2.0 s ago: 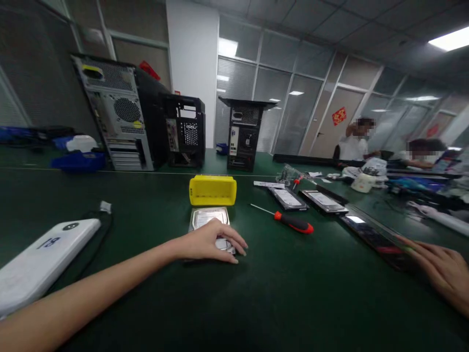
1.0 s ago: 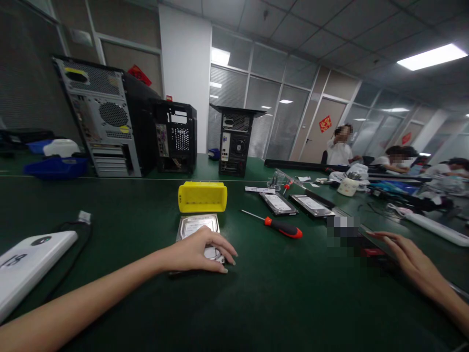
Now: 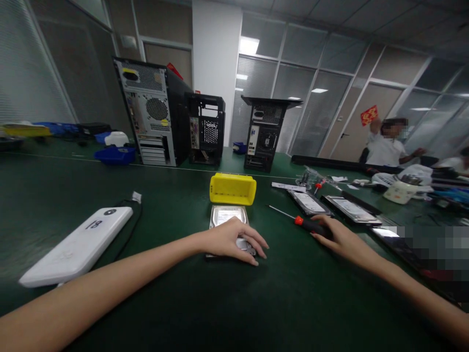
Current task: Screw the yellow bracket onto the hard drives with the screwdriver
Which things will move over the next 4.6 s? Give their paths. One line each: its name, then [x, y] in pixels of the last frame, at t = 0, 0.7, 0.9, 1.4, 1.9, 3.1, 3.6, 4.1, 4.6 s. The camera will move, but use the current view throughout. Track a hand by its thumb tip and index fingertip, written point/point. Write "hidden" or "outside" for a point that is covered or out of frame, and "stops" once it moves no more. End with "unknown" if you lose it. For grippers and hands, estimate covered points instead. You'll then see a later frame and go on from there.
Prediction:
red and black screwdriver: [309, 225] [314, 187] [289, 192] [284, 191] [279, 190] [272, 222] stops
left hand: [257, 268]/[273, 250] [256, 267]/[270, 256] [256, 264]/[270, 252] [257, 263]/[273, 248] [258, 264]/[273, 245] [251, 220]/[261, 215] stops
right hand: [314, 234]/[312, 221] [324, 167]/[313, 150] [294, 177]/[287, 156] [290, 177]/[284, 156] [282, 179]/[275, 155] [266, 248]/[256, 241] [273, 247]/[264, 242] [270, 248]/[259, 244] [262, 257]/[249, 249]

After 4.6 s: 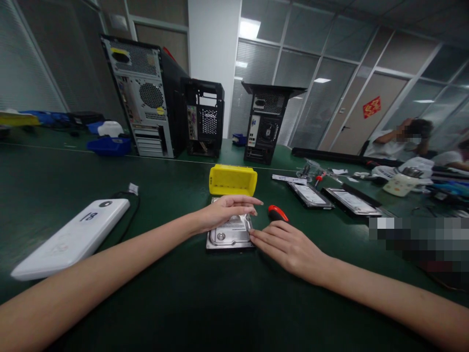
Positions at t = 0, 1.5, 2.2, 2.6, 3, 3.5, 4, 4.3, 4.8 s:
right hand: [264, 248]/[251, 241] [266, 252]/[251, 243] [268, 253]/[251, 246] [267, 250]/[248, 244] [270, 250]/[250, 244] [269, 247]/[250, 242] [272, 246]/[251, 240] [273, 248]/[252, 244] [267, 221]/[260, 214]

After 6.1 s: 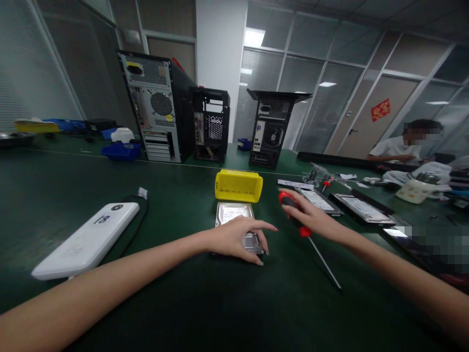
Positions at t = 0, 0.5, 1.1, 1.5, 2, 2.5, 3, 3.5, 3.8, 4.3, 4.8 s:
red and black screwdriver: [300, 223] [292, 189] [294, 189] [294, 191] [286, 188] [285, 190] [292, 194] [283, 192] [282, 190] [288, 185] [285, 193]
left hand: [262, 268]/[282, 232] [265, 262]/[273, 244] [265, 260]/[270, 248] [265, 260]/[274, 247] [267, 260]/[274, 246] [268, 259]/[272, 252] [267, 258]/[276, 250] [262, 258]/[278, 247] [261, 258]/[280, 246] [261, 257]/[278, 247] [261, 258]/[279, 251]
right hand: [285, 205]/[280, 189] [299, 173]/[310, 141] [299, 174]/[312, 142] [298, 178]/[311, 146] [275, 187]/[296, 148] [291, 169]/[287, 146] [288, 180]/[300, 156] [288, 171]/[275, 146] [286, 167]/[279, 150] [299, 154]/[290, 142] [292, 166]/[284, 148]

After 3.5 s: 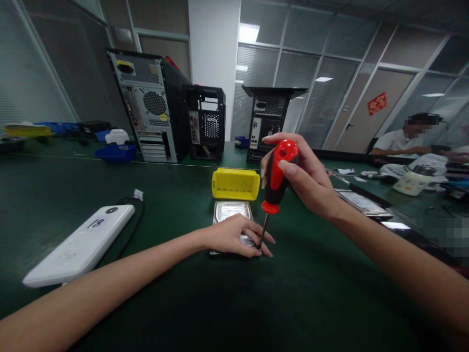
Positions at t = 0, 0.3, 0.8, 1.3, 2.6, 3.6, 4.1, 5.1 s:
red and black screwdriver: [275, 190] [273, 188] [280, 184] [277, 191] [280, 192] [307, 197] [304, 198] [305, 202]
left hand: [260, 258]/[276, 245] [258, 258]/[277, 244] [258, 256]/[276, 245] [258, 257]/[276, 249] [260, 256]/[271, 254] [274, 303]/[304, 321] [272, 283]/[297, 289] [291, 293]/[292, 282]
right hand: [280, 168]/[267, 143] [278, 164]/[271, 147] [291, 151]/[282, 138] [284, 163]/[276, 144] [288, 162]/[275, 143] [318, 167]/[309, 150] [308, 172]/[301, 155] [302, 181]/[298, 164]

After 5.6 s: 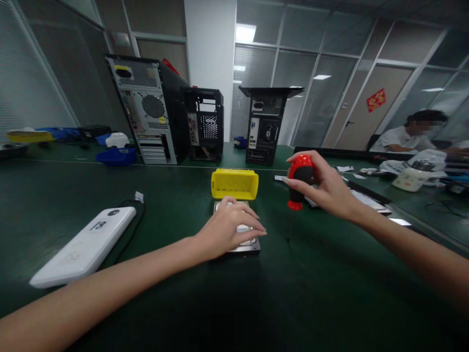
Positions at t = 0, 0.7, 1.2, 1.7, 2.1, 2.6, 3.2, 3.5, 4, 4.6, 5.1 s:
red and black screwdriver: [298, 193] [290, 182] [290, 190] [292, 189] [291, 191] stops
left hand: [265, 239]/[268, 237] [260, 245]/[262, 245] [262, 250]/[263, 249] [251, 253]/[263, 241] [254, 256]/[262, 249] [260, 256]/[265, 250] [262, 255]/[264, 252] stops
right hand: [286, 187]/[290, 164] [286, 167]/[298, 139] [286, 176]/[300, 145] [289, 178]/[303, 146] [288, 179]/[303, 147] [283, 186]/[299, 149] [283, 188]/[296, 149] [283, 185]/[297, 145] [283, 187]/[297, 147] [280, 189]/[293, 147] [284, 187]/[296, 145]

